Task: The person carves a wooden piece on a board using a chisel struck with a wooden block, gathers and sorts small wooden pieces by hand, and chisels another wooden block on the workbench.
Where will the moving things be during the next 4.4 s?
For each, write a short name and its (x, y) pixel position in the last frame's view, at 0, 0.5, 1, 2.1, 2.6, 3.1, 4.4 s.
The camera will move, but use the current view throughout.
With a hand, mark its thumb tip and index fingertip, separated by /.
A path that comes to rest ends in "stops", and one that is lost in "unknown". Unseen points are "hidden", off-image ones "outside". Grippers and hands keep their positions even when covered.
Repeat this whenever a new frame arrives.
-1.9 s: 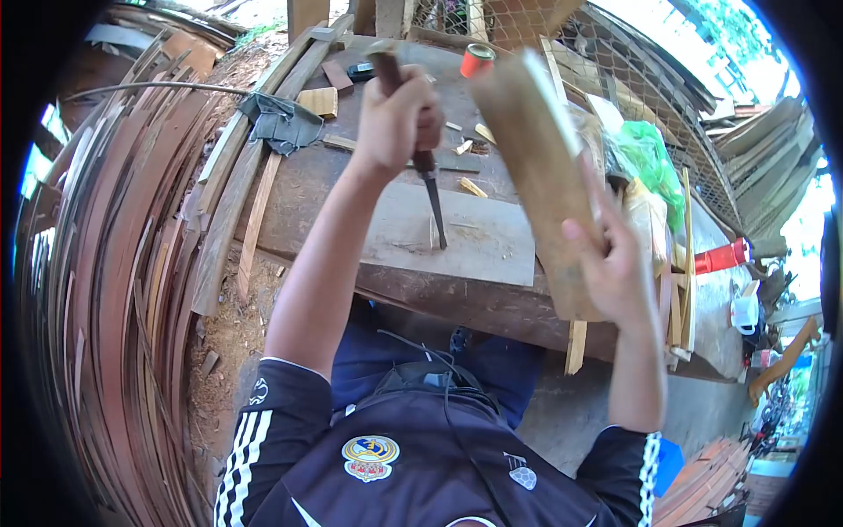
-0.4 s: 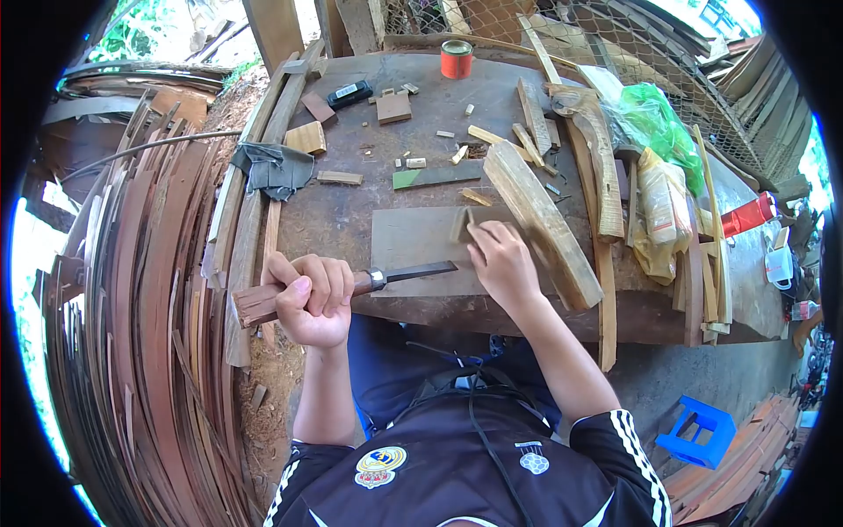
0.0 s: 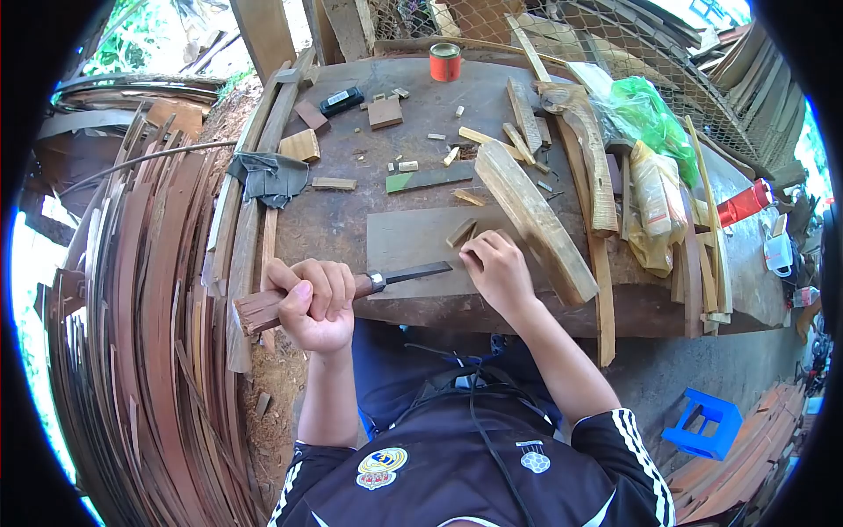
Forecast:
wood-handled chisel: (358, 286) (363, 290) (354, 296) (355, 293) (374, 278) (378, 263) (424, 142)
long pale wooden striking block: (535, 223) (535, 223) (535, 223) (535, 223) (535, 223) (535, 223) (600, 53)
small tan wooden piece: (461, 233) (456, 251) (456, 251) (440, 260) (449, 255) (451, 253) (474, 248)
left hand: (304, 282)/(298, 296) (323, 297)/(313, 309) (305, 320)/(295, 328) (306, 314)/(295, 322) (313, 267)/(318, 295) (355, 226)/(345, 252) (450, 118)/(442, 139)
right hand: (465, 256)/(467, 251) (478, 279)/(480, 274) (485, 280)/(485, 270) (452, 264)/(453, 257) (449, 269)/(449, 251) (449, 269)/(450, 250) (587, 21)/outside

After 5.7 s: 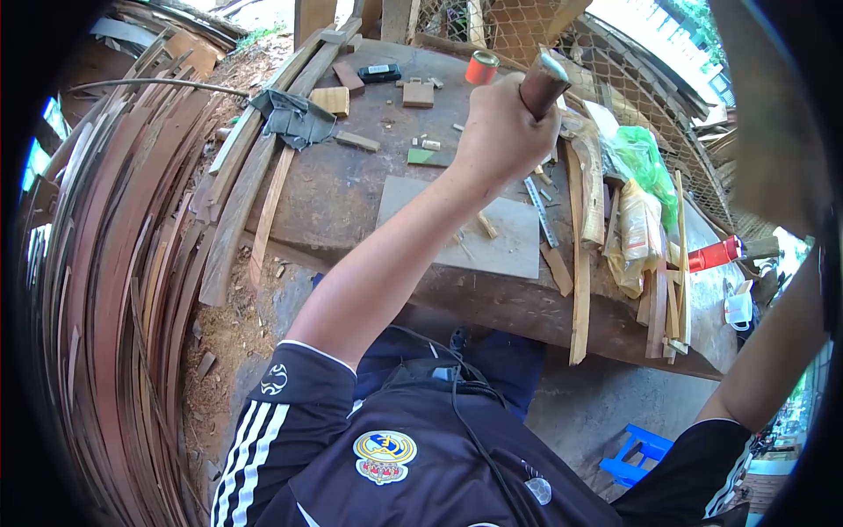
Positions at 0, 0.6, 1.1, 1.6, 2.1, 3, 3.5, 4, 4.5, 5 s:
wood-handled chisel: (532, 103) (529, 100) (521, 92) (509, 107) (384, 187) (371, 240) (421, 215) (435, 217) (409, 235) (396, 266)
long pale wooden striking block: (784, 119) (755, 148) (627, 117) (628, 132) (534, 189) (542, 191) stops
small tan wooden piece: (487, 225) (487, 225) (487, 225) (487, 225) (487, 225) (451, 219) (480, 224) (470, 216) (514, 178) (475, 171)
left hand: (546, 106)/(533, 113) (547, 106)/(531, 122) (543, 100)/(528, 114) (526, 111)/(514, 125) (419, 160)/(401, 193) (388, 215)/(372, 237) (386, 206)/(372, 224) (397, 209)/(381, 224) (411, 218)/(392, 237) (418, 237)/(397, 259)

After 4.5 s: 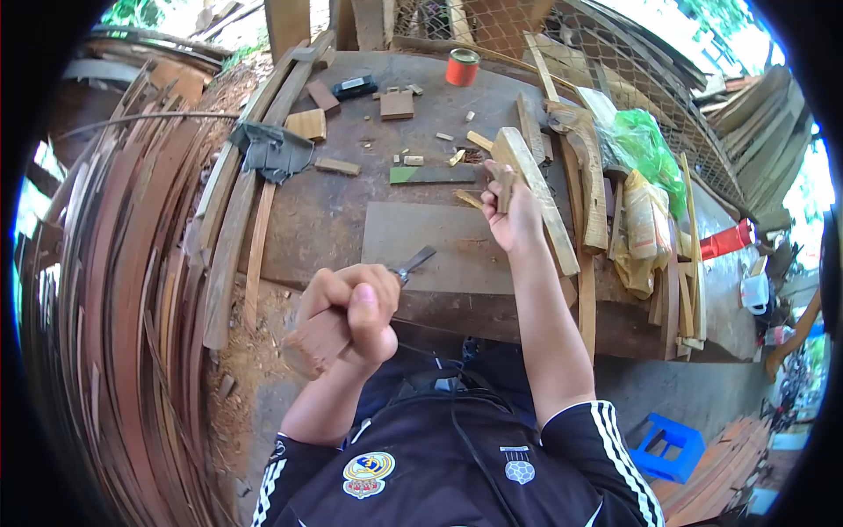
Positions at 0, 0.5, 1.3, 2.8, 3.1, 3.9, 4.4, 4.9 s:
wood-handled chisel: (369, 299) (361, 330) (364, 328) (346, 315) (352, 342) (380, 314) (526, 322) (535, 314)
small tan wooden piece: (503, 188) (462, 183) (465, 183) (468, 161) hidden hidden hidden hidden
thin yellowish wood scraps: (468, 199) (468, 199) (467, 194) (466, 168) hidden hidden hidden hidden
left hand: (368, 281)/(352, 303) (380, 298)/(361, 322) (387, 300)/(366, 322) (363, 282)/(348, 307) (380, 285)/(364, 313) (400, 268)/(384, 305) (563, 350)/(574, 333) (392, 183)/(390, 170)
right hand: (508, 166)/(485, 163) (460, 195)/(456, 184) (467, 192)/(458, 179) (466, 145)/(466, 145) outside (608, 283)/(597, 244) (470, 301)/(468, 280) (504, 290)/(498, 285)

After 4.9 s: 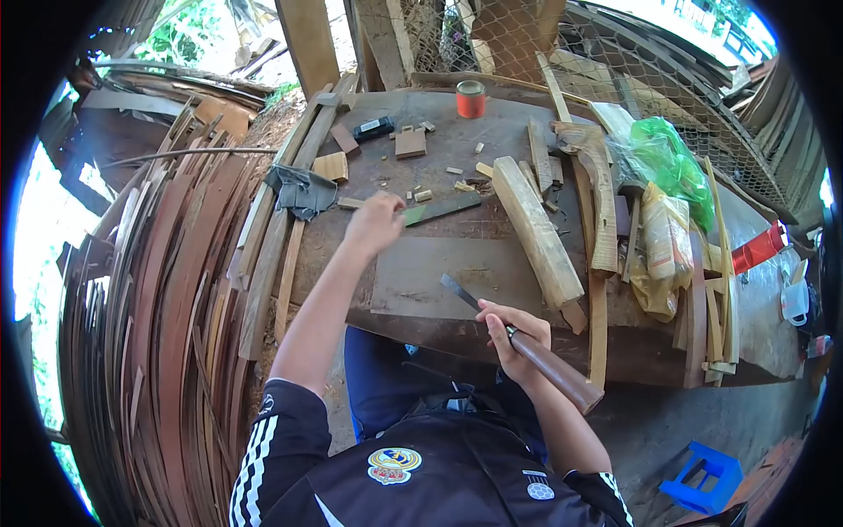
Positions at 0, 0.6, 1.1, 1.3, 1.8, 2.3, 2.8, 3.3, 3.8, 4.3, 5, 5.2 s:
wood-handled chisel: (520, 340) (528, 332) (543, 255) (517, 237) (506, 227) (481, 210) (434, 191) (451, 185) (473, 176) (474, 181) (493, 193) (502, 209)
long pale wooden striking block: (537, 232) (537, 232) (537, 232) (537, 232) (537, 232) (537, 232) (537, 235) outside hidden (729, 185) hidden (546, 191)
short rectangular wooden stick: (356, 203) (403, 232) (453, 281) (454, 282) (455, 279) hidden hidden hidden hidden hidden hidden hidden
left hand: (400, 219)/(399, 206) (398, 242)/(399, 225) (443, 291)/(448, 276) (442, 290)/(447, 275) (444, 289)/(447, 274) (505, 237)/(489, 210) (463, 185)/(453, 202) (481, 176)/(467, 196) (500, 175)/(490, 181) (502, 177)/(478, 197) (508, 201)/(493, 206) (523, 217)/(509, 211)
right hand: (489, 317)/(485, 311) (496, 307)/(491, 307) (496, 232)/(497, 265) (467, 227)/(481, 258) (455, 219)/(470, 256) (437, 248)/(457, 197) (538, 271)/(563, 233) unknown

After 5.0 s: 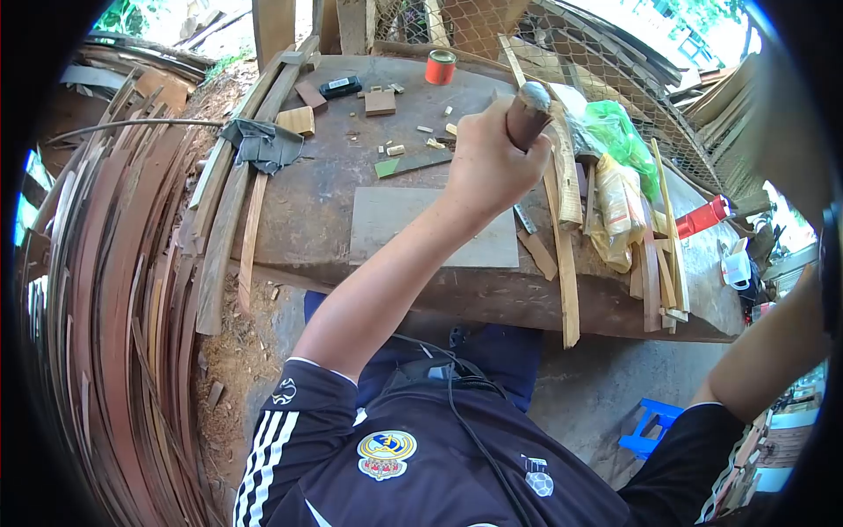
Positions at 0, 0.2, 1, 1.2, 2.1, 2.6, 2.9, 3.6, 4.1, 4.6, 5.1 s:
wood-handled chisel: (520, 126) (529, 140) (525, 135) (523, 152) (386, 252) (339, 235) (296, 213) (346, 229) (355, 224) (325, 219) (361, 209)
long pale wooden striking block: hidden (627, 105) (790, 139) (578, 120) (501, 185) (511, 199) stops
short rectangular wooden stick: hidden hidden hidden hidden (444, 206) (471, 223) (467, 214) (448, 219) (441, 222) (444, 211) (444, 215)
left hand: (532, 134)/(519, 137) (548, 147)/(535, 142) (541, 141)/(531, 142) (548, 149)/(534, 146) (351, 260)/(336, 283) (254, 199)/(255, 239) (204, 204)/(216, 240) (248, 209)/(256, 240) (263, 196)/(273, 232) (261, 226)/(276, 250) (280, 206)/(292, 235)

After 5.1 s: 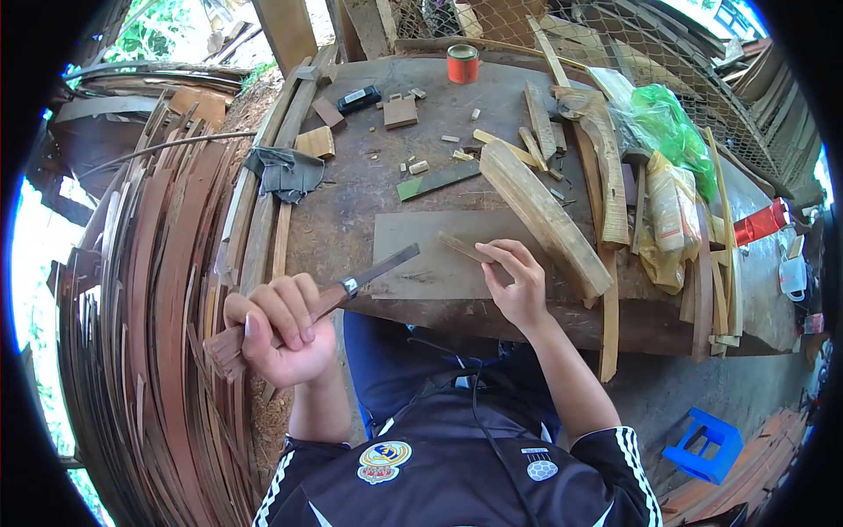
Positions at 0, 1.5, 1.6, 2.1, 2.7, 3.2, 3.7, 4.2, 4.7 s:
wood-handled chisel: (329, 298) (425, 377) (432, 389) (423, 376) (401, 280) (388, 291) (381, 287) stops
long pale wooden striking block: (545, 217) (545, 217) (545, 217) (545, 217) (545, 217) (545, 217) (582, 200) (633, 190) (619, 171)
short rectangular wooden stick: (465, 248) (459, 173) stops
left hand: (244, 317)/(265, 332) (407, 400)/(397, 395) (423, 416)/(412, 408) (415, 403)/(415, 392) (414, 297)/(407, 283) (394, 300)/(387, 288) (391, 297)/(379, 283) (399, 299)/(383, 285) (399, 298)/(386, 286)
right hand: (490, 263)/(481, 246) (476, 275)/(475, 245) (476, 274)/(476, 245) (473, 275)/(476, 248) (472, 274)/(474, 247) (555, 233)/(582, 193) (580, 251)/(604, 248) (631, 179)/(630, 167) (562, 162)/(560, 153)

